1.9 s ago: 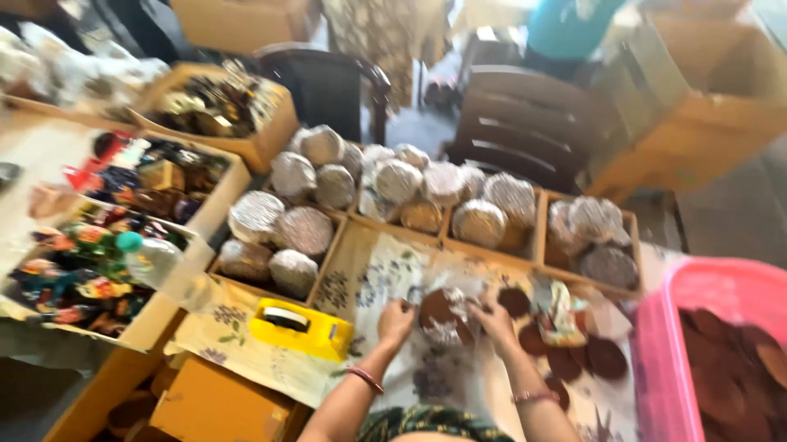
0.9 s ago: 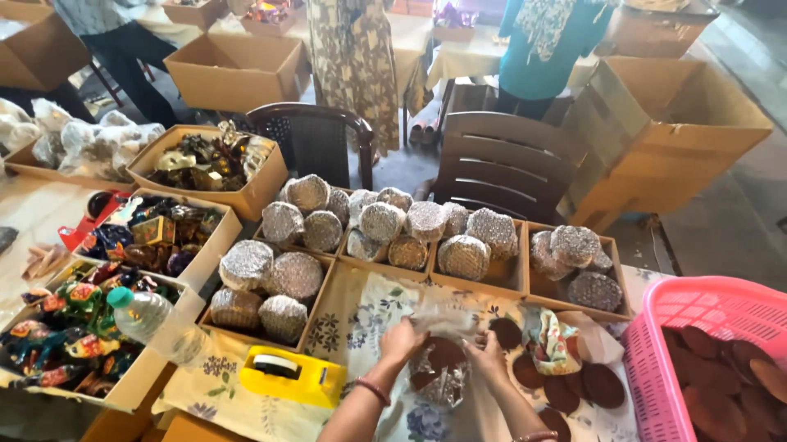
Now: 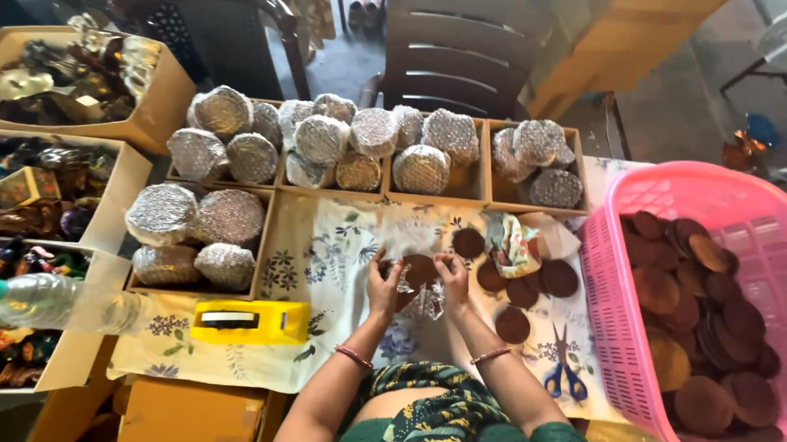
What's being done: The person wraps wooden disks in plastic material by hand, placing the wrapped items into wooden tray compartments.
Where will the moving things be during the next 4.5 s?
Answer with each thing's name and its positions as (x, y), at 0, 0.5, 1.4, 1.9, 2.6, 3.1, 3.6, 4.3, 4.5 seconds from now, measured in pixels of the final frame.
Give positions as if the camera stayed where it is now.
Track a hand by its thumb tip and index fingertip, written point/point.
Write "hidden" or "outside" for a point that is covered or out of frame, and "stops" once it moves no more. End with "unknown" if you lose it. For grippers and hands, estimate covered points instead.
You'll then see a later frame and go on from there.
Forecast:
left hand: (400, 261)/(384, 249) (411, 274)/(385, 250) (436, 314)/(408, 266) (436, 313)/(411, 281) (425, 308)/(402, 256) (425, 305)/(410, 263) (416, 285)/(409, 254) (419, 289)/(409, 258) (425, 294)/(409, 258)
right hand: (439, 257)/(437, 256) (409, 250)/(418, 242) (407, 256)/(409, 252) (408, 265)/(405, 260) (415, 281)/(412, 269) (416, 284)/(419, 278) (292, 309)/(288, 297) (275, 313)/(283, 312) (290, 317)/(295, 315)

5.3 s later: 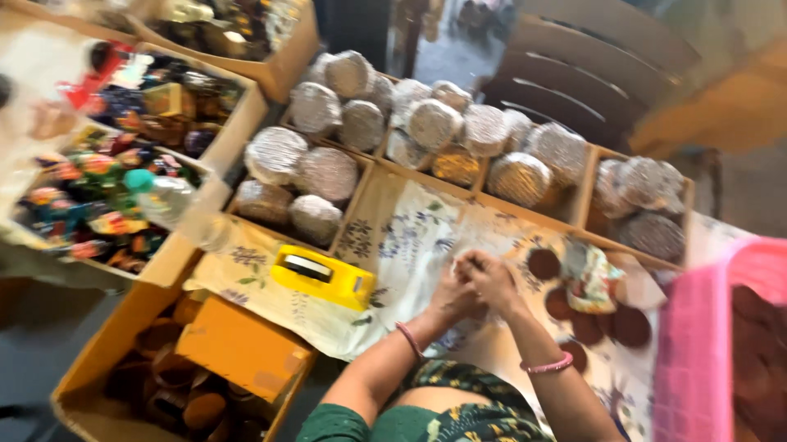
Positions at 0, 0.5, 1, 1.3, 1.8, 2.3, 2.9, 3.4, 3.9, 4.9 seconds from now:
stack of wooden disks in bubble wrap: (470, 301) (487, 293) (487, 293) (486, 293) (488, 294) (491, 292) (491, 295) (492, 300) (495, 276) (494, 272)
left hand: (491, 302)/(480, 260) (494, 306)/(483, 271) (489, 303)/(485, 276) (485, 299)/(484, 279) (494, 306)/(487, 276) (495, 307)/(491, 275) (503, 330)/(495, 278) (497, 331)/(497, 276) (507, 305)/(505, 272) (495, 292)/(499, 265)
right hand: (458, 267)/(456, 267) (500, 273)/(498, 277) (489, 270)/(488, 278) (488, 273)/(489, 279) (487, 276)/(501, 280) (506, 276)/(517, 270) (499, 268)/(500, 265) (503, 287)/(496, 271) (385, 275)/(377, 263) (354, 256)/(354, 248)

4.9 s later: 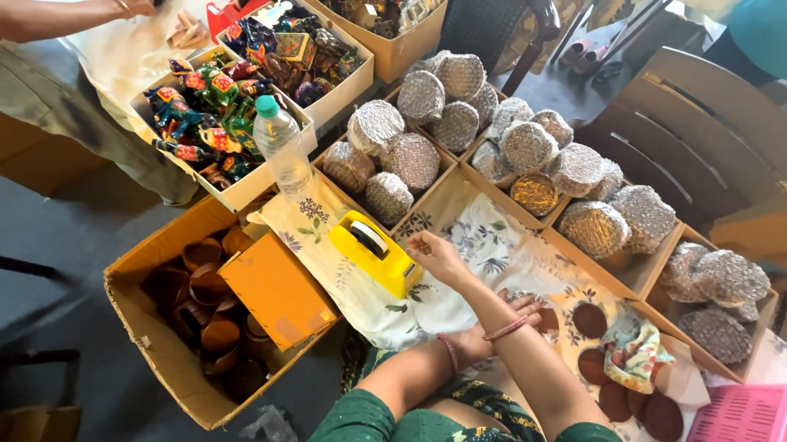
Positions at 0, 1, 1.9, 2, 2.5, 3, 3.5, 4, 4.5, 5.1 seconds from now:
left hand: (528, 341)/(541, 316) (531, 346)/(552, 331) (527, 339)/(535, 321) (527, 338)/(535, 320) (528, 336)/(535, 322) (531, 342)/(540, 326) (528, 335)/(532, 322) stops
right hand: (408, 252)/(409, 245) (385, 245)/(383, 245) (410, 281)/(413, 277) (410, 282)/(412, 279) (414, 288)/(414, 285) (420, 286)/(417, 284) (413, 276)/(414, 277) stops

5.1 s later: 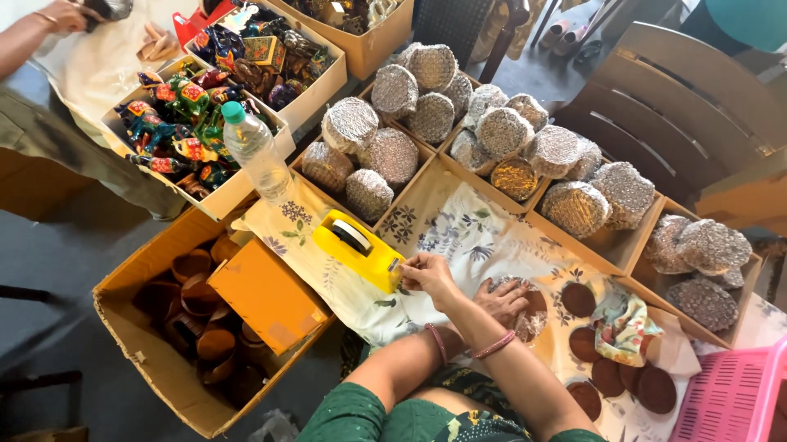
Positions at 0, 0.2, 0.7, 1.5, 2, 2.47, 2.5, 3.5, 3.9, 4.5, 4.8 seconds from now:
stack of wooden disks in bubble wrap: (521, 308) (521, 307) (518, 314) (502, 325) (509, 319) (508, 319) (508, 319) (509, 320) (512, 321) (499, 323) (498, 323)
left hand: (517, 317)/(524, 301) (517, 317)/(524, 300) (518, 344)/(522, 306) (508, 355)/(520, 306) (514, 356)/(520, 311) (513, 357)/(521, 313) (513, 357)/(522, 313) (502, 361)/(518, 308) (502, 342)/(494, 281) (471, 296)/(456, 292) (486, 285)/(480, 284)
right hand: (402, 264)/(405, 268) (402, 267)/(405, 271) (394, 270)/(396, 277) (504, 284)/(502, 284) (523, 298)/(523, 301) (520, 293)/(517, 300) (520, 294)/(518, 301) (540, 310)/(533, 297) (545, 314)/(547, 315) (530, 314)/(538, 308) (532, 314)/(536, 318)

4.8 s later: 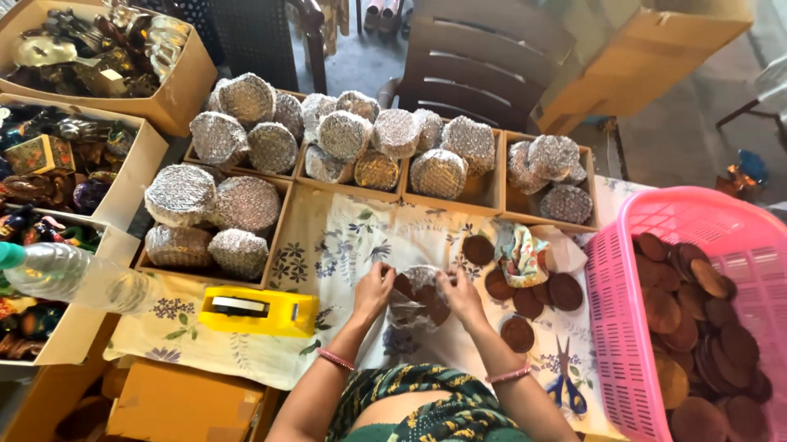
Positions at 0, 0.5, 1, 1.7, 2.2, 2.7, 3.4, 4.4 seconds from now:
stack of wooden disks in bubble wrap: (418, 296) (419, 304) (425, 301) (431, 289) (436, 294) (438, 296) (438, 297) (428, 291)
left hand: (392, 269)/(388, 270) (398, 277)/(388, 278) (430, 300)/(420, 276) (432, 295)/(428, 274) (420, 292)/(434, 273) (430, 299)/(434, 287) (436, 300)/(433, 277) (439, 303)/(450, 283)
right hand: (440, 273)/(447, 273) (433, 272)/(437, 264) (448, 275)/(440, 274) (449, 276)/(449, 277) (448, 281)/(450, 266) (449, 289)/(442, 279) (450, 297)/(441, 285) (342, 311)/(339, 295)

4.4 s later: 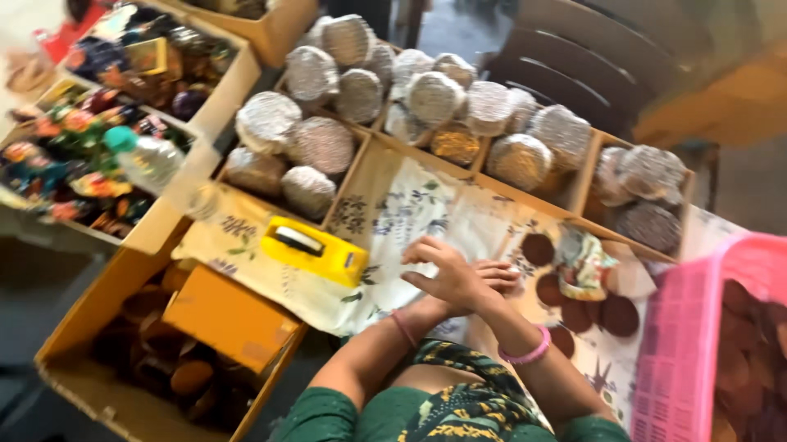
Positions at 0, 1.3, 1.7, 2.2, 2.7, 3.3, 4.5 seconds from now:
stack of wooden disks in bubble wrap: (489, 284) (482, 271) (483, 276) (498, 279) (501, 287) stops
left hand: (498, 299)/(515, 282) (499, 284)/(510, 272) (493, 291)/(507, 277) (491, 296)/(502, 284) (496, 302)/(502, 281) (494, 306)/(502, 268) (505, 297)/(502, 286)
right hand: (407, 279)/(407, 263) (355, 259)/(355, 259) (371, 251)/(371, 248) (523, 279)/(517, 274) (518, 292)/(530, 272) (510, 298)/(528, 282) (503, 302)/(510, 301)

